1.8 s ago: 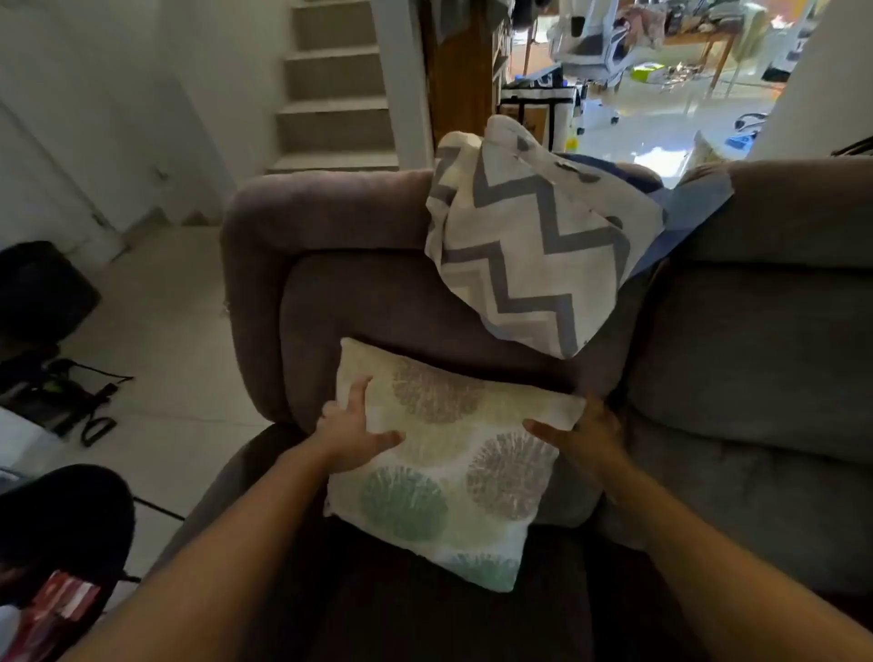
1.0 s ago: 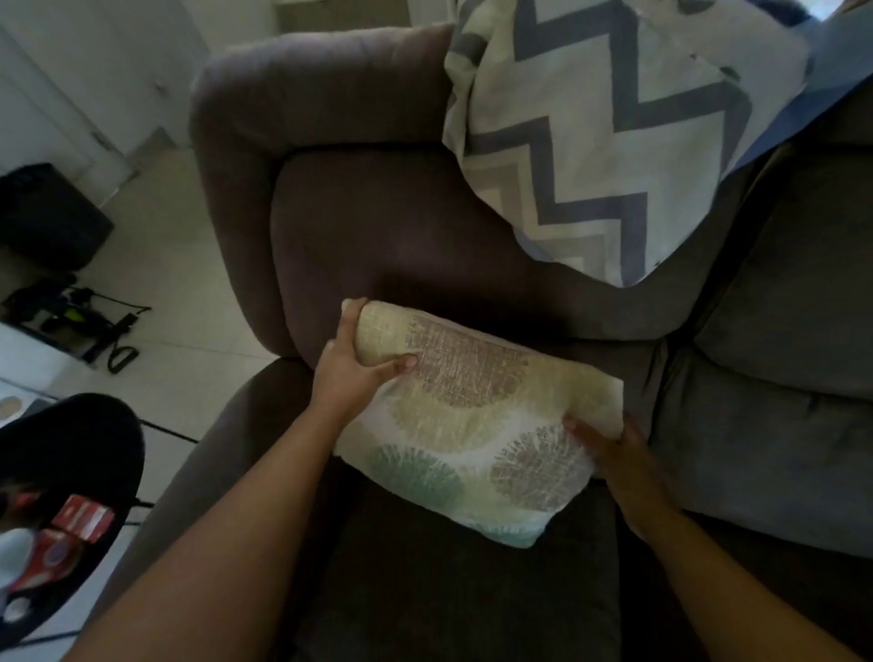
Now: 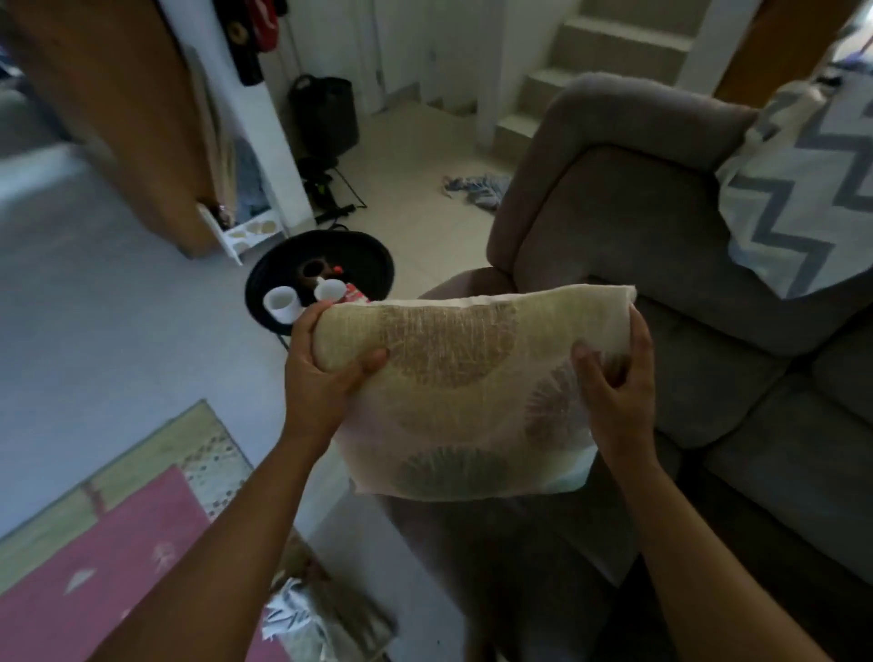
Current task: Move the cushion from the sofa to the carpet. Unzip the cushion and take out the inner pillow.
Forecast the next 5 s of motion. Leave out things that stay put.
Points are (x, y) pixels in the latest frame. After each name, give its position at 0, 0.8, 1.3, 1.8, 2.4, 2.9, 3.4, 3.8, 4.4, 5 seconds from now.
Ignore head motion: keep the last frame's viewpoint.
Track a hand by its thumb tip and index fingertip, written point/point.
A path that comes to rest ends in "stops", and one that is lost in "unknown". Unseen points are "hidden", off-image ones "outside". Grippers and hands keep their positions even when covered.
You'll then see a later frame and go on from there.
cushion cover with circle pattern and white back: (471, 393) outside outside outside outside outside outside outside outside outside
right hand: (577, 344)/(629, 302) outside outside outside outside outside outside outside outside outside

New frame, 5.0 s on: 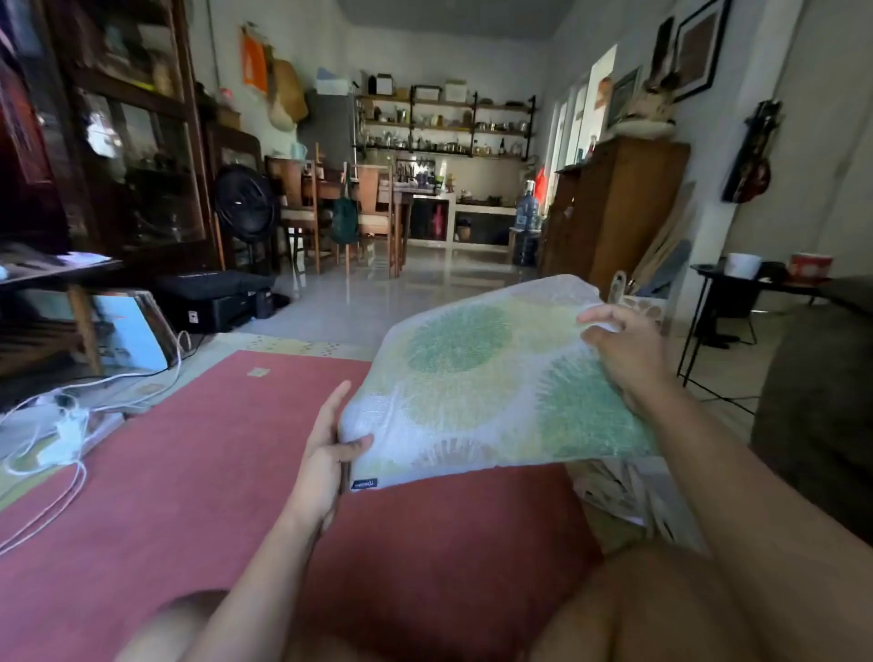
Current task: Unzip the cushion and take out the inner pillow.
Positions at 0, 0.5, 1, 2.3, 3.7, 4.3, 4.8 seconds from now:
cushion cover with circle pattern and white back: (491, 382) (457, 438) (474, 440) (463, 425) (445, 424) (477, 410) (494, 418)
left hand: (371, 444)/(358, 388) (358, 429)/(341, 395) (444, 393)/(442, 382) (544, 366)/(542, 376) (518, 401)/(508, 406) (451, 317)/(463, 330) (498, 341)/(491, 343)
right hand: (587, 334)/(576, 326) (533, 421)/(529, 415) (546, 424)/(543, 418) (535, 441)/(532, 426) (544, 409)/(540, 402) (545, 431)/(539, 428) (537, 416)/(528, 410)

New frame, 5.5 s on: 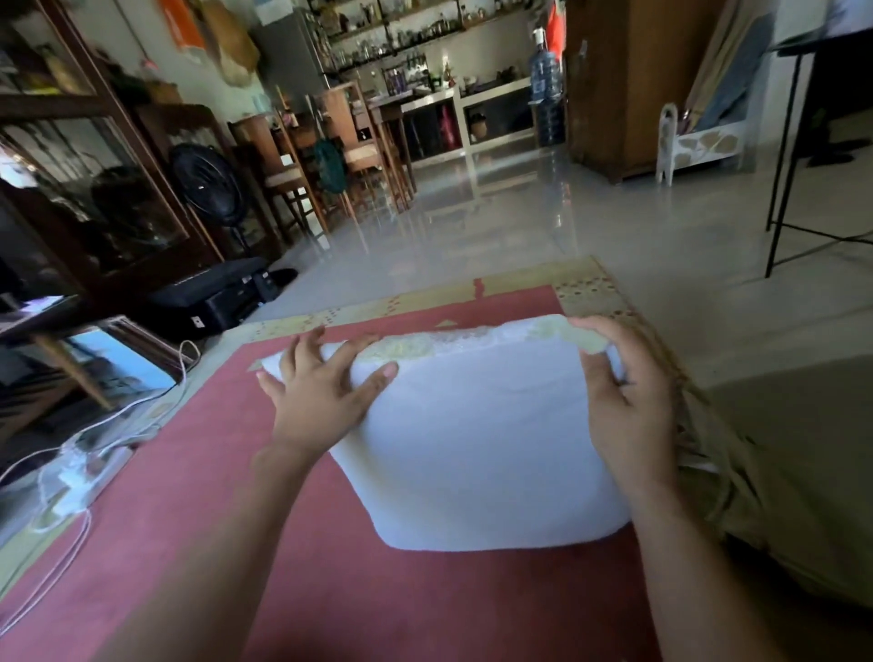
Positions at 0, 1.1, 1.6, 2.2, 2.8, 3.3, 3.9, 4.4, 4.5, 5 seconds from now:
cushion cover with circle pattern and white back: (471, 434) (455, 449) (479, 430) (512, 441) (551, 444) (509, 405) (495, 429) (513, 442) (515, 447) (533, 445)
left hand: (391, 365)/(372, 338) (522, 363)/(520, 299) (332, 348)/(332, 357) (391, 334)/(393, 300) (472, 393)/(464, 339) (447, 377)/(438, 334) (419, 403)/(392, 365) (534, 330)/(552, 315) (584, 326)/(584, 307) (637, 330)/(634, 331)
right hand: (591, 351)/(574, 320) (507, 365)/(566, 322) (568, 371)/(607, 295) (456, 381)/(479, 320) (506, 355)/(535, 308) (630, 335)/(670, 301) (597, 351)/(669, 293) (626, 327)/(634, 300) (633, 334)/(642, 298) (667, 321)/(671, 314)

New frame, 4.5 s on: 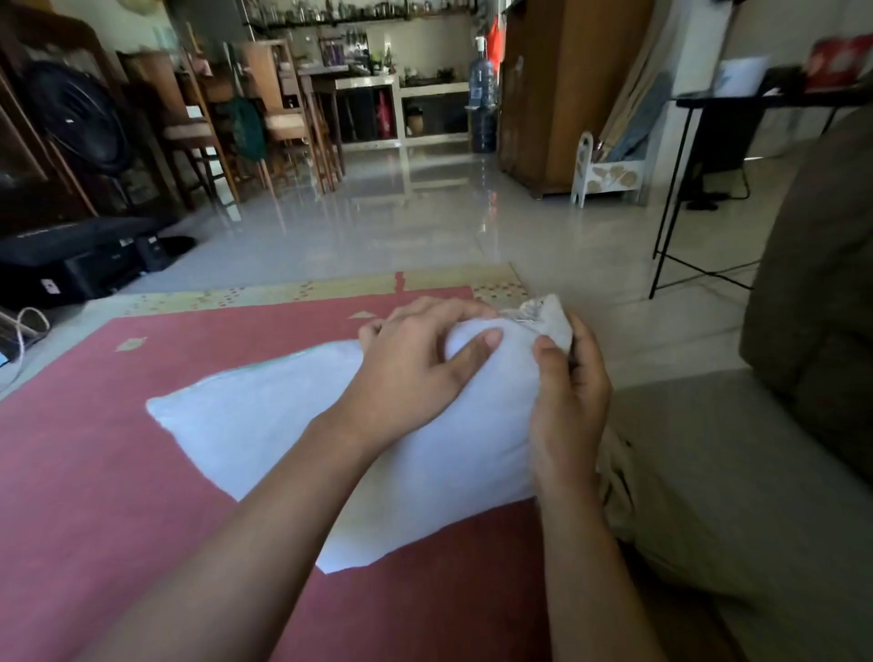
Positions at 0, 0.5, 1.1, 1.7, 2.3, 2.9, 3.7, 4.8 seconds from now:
cushion cover with circle pattern and white back: (416, 450) (435, 448) (444, 461) (439, 438) (444, 452) (445, 451) (437, 447) (444, 451)
left hand: (497, 326)/(498, 307) (547, 335)/(544, 336) (563, 325)/(563, 332) (475, 331)/(463, 345) (558, 327)/(565, 330) (564, 347)/(561, 354) (489, 350)/(483, 344) (367, 372)/(341, 389)
right hand: (543, 338)/(553, 303) (574, 328)/(579, 322) (589, 319)/(572, 320) (636, 327)/(613, 335) (590, 324)/(590, 323) (611, 334)/(608, 343) (607, 337)/(600, 317) (576, 350)/(581, 351)

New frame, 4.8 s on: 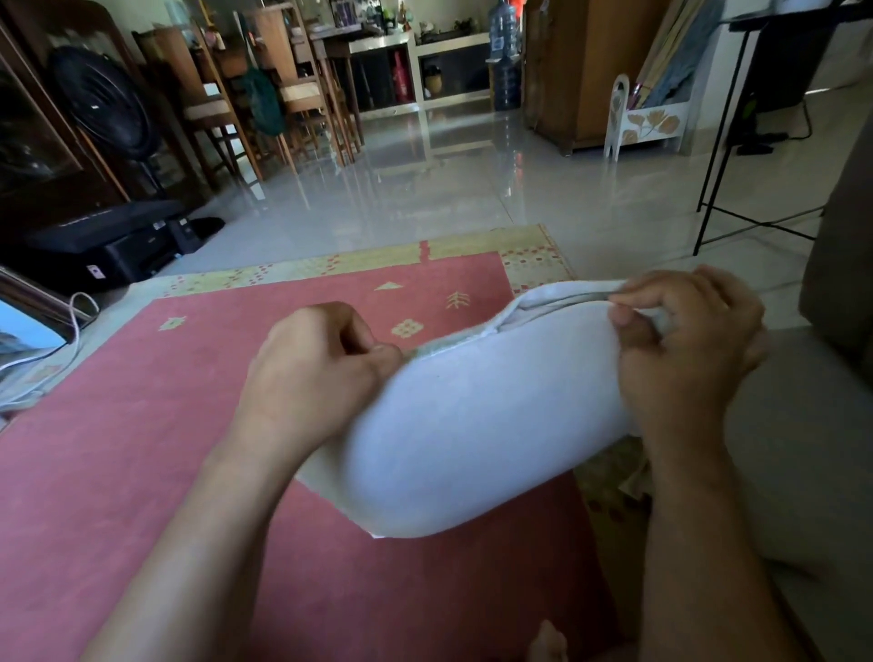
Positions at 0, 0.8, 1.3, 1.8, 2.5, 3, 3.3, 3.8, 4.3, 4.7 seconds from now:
cushion cover with circle pattern and white back: (477, 416) (476, 439) (476, 435) (472, 429) (478, 433) (478, 420) (467, 421) (445, 438) (429, 431) (466, 424)
left hand: (395, 338)/(369, 356) (473, 354)/(475, 344) (467, 343)/(463, 347) (476, 333)/(473, 337) (452, 335)/(442, 350) (384, 353)/(372, 375) (282, 376)/(273, 398) (268, 365)/(282, 381) (260, 379)/(265, 387) (443, 368)/(428, 333)
right hand: (618, 307)/(624, 308) (489, 357)/(490, 349) (491, 326)/(493, 330) (502, 333)/(496, 328) (484, 341)/(483, 338) (528, 314)/(510, 315) (508, 310)/(497, 313) (390, 354)/(405, 335) (392, 342)/(404, 341) (484, 349)/(504, 333)

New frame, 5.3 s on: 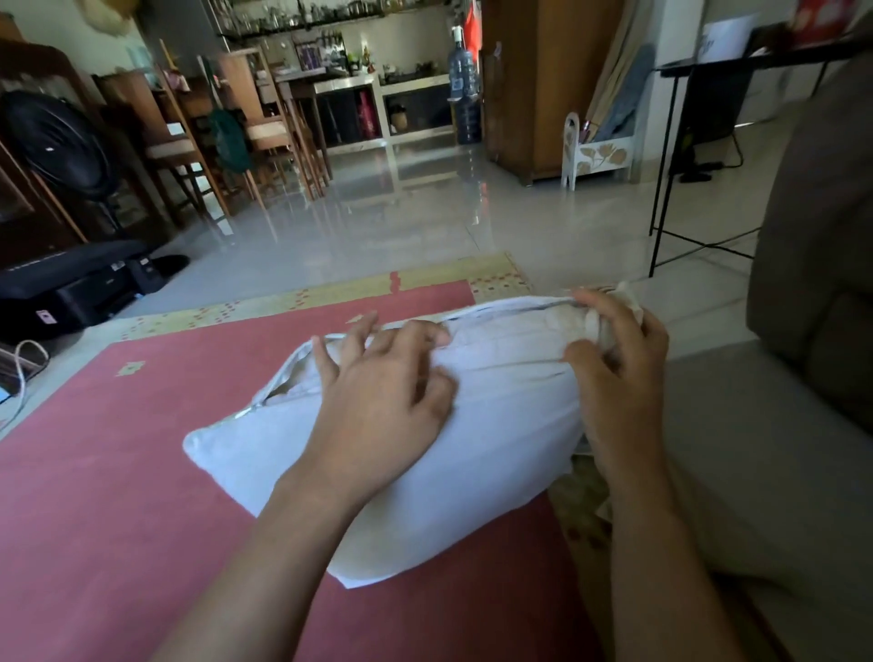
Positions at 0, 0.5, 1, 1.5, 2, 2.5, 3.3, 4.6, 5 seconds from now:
cushion cover with circle pattern and white back: (443, 450) (430, 463) (377, 483) (407, 486) (363, 522) (402, 494) (421, 505) (396, 493) (393, 509)
white inner pillow: (484, 341) (385, 389) (412, 349) (444, 370) (475, 404) (428, 403) (455, 393) (340, 339) (303, 371)
left hand: (445, 363)/(445, 333) (526, 344)/(510, 351) (381, 287)/(387, 294) (325, 424)/(291, 377) (233, 454)/(245, 425) (240, 469)/(264, 456) (339, 483)/(325, 439) (438, 416)/(389, 348) (383, 349)/(408, 313)
right hand: (562, 345)/(565, 299) (601, 341)/(582, 311) (504, 378)/(505, 322) (550, 377)/(585, 295) (313, 444)/(324, 426) (424, 371)/(444, 380) (415, 348)/(441, 351) (430, 352)/(455, 328) (419, 382)/(433, 362)

